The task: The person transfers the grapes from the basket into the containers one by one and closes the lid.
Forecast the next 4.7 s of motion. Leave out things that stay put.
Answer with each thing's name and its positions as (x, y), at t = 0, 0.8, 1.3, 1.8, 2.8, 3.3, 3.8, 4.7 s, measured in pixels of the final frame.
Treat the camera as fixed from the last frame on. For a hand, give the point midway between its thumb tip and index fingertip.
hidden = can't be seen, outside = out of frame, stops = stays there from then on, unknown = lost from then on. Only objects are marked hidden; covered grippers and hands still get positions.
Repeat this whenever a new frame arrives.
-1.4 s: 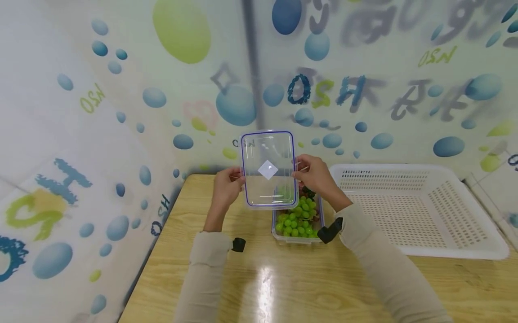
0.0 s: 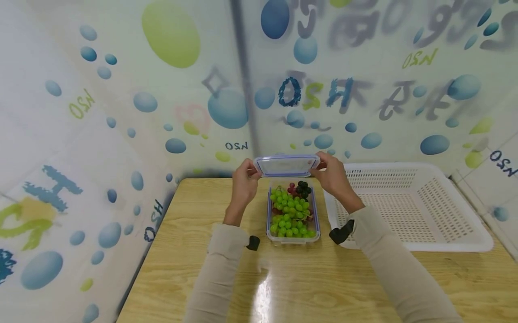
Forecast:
clear plastic lid with blue rim: (287, 165) (292, 183) (291, 198) (292, 203) (291, 206) stops
left hand: (255, 172) (261, 185) (264, 194) (264, 201) (269, 187) (269, 187) (264, 190) (267, 194)
right hand: (305, 167) (309, 183) (306, 196) (298, 199) (306, 195) stops

